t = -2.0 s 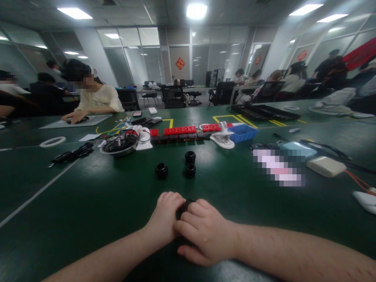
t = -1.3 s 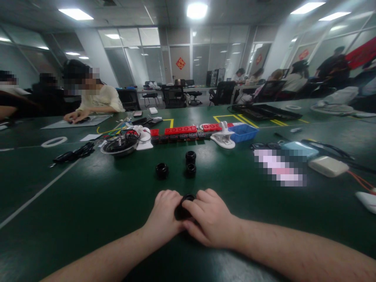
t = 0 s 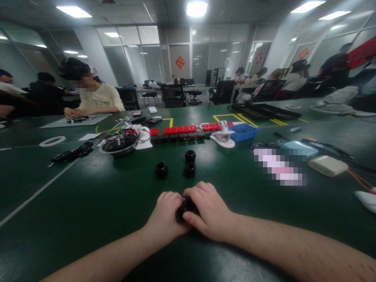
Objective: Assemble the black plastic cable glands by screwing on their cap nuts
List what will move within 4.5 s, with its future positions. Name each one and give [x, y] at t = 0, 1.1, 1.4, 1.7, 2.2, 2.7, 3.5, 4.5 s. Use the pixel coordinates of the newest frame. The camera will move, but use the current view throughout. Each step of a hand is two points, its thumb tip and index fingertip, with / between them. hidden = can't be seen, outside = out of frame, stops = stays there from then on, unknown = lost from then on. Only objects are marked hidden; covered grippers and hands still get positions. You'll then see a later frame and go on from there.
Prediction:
black plastic cable gland with cap nut: [186, 208] [180, 214] [183, 205] [183, 205] [183, 211] [181, 214] [184, 208] [185, 209]
right hand: [181, 214]/[184, 200] [173, 240]/[176, 213] [173, 245]/[177, 219] [182, 224]/[174, 218] [190, 219]/[180, 203] [184, 228]/[180, 213] [185, 238]/[183, 227] [186, 210]/[187, 197]

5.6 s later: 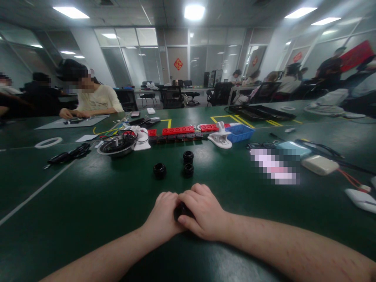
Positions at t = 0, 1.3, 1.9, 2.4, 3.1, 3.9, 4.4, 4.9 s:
left hand: [189, 219]/[184, 210] [185, 210]/[183, 211] [186, 216]/[182, 212] [184, 218]/[183, 211] [185, 215]/[182, 213] [184, 216]/[181, 211] [191, 220]/[185, 212] [190, 221]/[184, 211]
right hand: [177, 219]/[179, 205] [174, 234]/[174, 218] [182, 225]/[172, 218] [187, 218]/[179, 202] [183, 236]/[176, 225] [187, 217]/[182, 208] [186, 215]/[183, 197] [187, 219]/[182, 198]

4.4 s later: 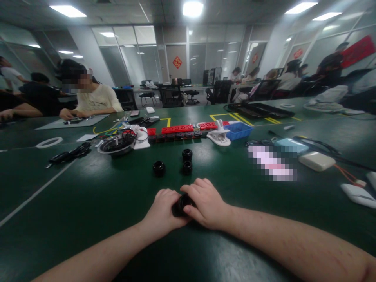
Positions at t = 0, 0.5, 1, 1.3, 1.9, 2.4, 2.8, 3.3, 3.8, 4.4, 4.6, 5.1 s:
right hand: [184, 209]/[182, 193] [185, 213]/[181, 194] [179, 208]/[180, 201] [178, 219]/[176, 202] [172, 242]/[174, 216] [177, 225]/[175, 207] [180, 216]/[182, 200] [173, 229]/[175, 205] [171, 245]/[175, 222] [182, 220]/[179, 208] [183, 212]/[182, 199] [179, 209]/[182, 193]

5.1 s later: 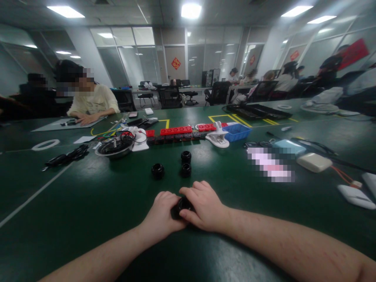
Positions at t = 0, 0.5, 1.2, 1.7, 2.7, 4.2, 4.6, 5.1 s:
left hand: [186, 218]/[182, 211] [188, 219]/[182, 211] [186, 216]/[183, 208] [187, 217]/[180, 209] [186, 216]/[183, 210] [183, 214]/[181, 211] [181, 212]/[179, 212] [185, 215]/[180, 210]
right hand: [178, 213]/[181, 196] [177, 218]/[180, 194] [172, 227]/[175, 200] [169, 234]/[172, 205] [176, 221]/[172, 213] [174, 244]/[174, 226] [178, 233]/[178, 222] [182, 217]/[181, 204]

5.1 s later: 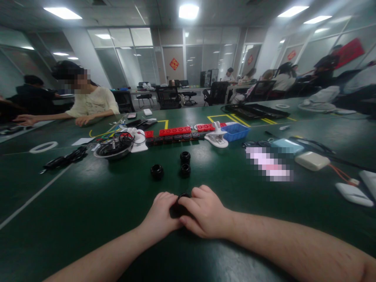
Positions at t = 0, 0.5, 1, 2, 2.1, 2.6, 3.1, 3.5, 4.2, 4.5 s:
black plastic cable gland with cap nut: [179, 208] [180, 208] [180, 208] [174, 212] [175, 211] [183, 207] [185, 210] [185, 210] [183, 217] [179, 223]
left hand: [185, 216]/[179, 211] [186, 218]/[181, 213] [186, 219]/[183, 208] [183, 214]/[181, 211] [184, 215]/[181, 211] [187, 218]/[182, 211] [191, 222]/[182, 214] [192, 223]/[183, 214] [191, 227]/[186, 219] unknown
right hand: [182, 218]/[181, 205] [178, 211]/[180, 191] [173, 217]/[176, 194] [174, 219]/[171, 210] [177, 216]/[171, 210] [179, 211]/[183, 195] [183, 211]/[190, 202] [184, 212]/[187, 200] [177, 218]/[185, 215] [173, 231]/[181, 223]

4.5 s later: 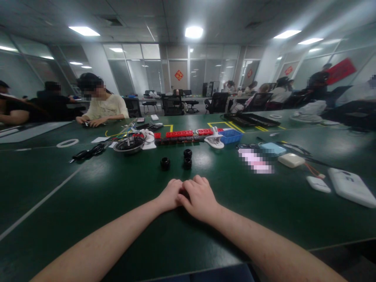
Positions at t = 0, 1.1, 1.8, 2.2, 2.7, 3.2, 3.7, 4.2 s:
right hand: [179, 196]/[184, 193] [185, 195]/[187, 192] [188, 186]/[191, 180] [190, 183]/[193, 176] [189, 183]/[190, 177] [188, 184]/[188, 178] [189, 184]/[187, 180] [190, 185]/[189, 182]

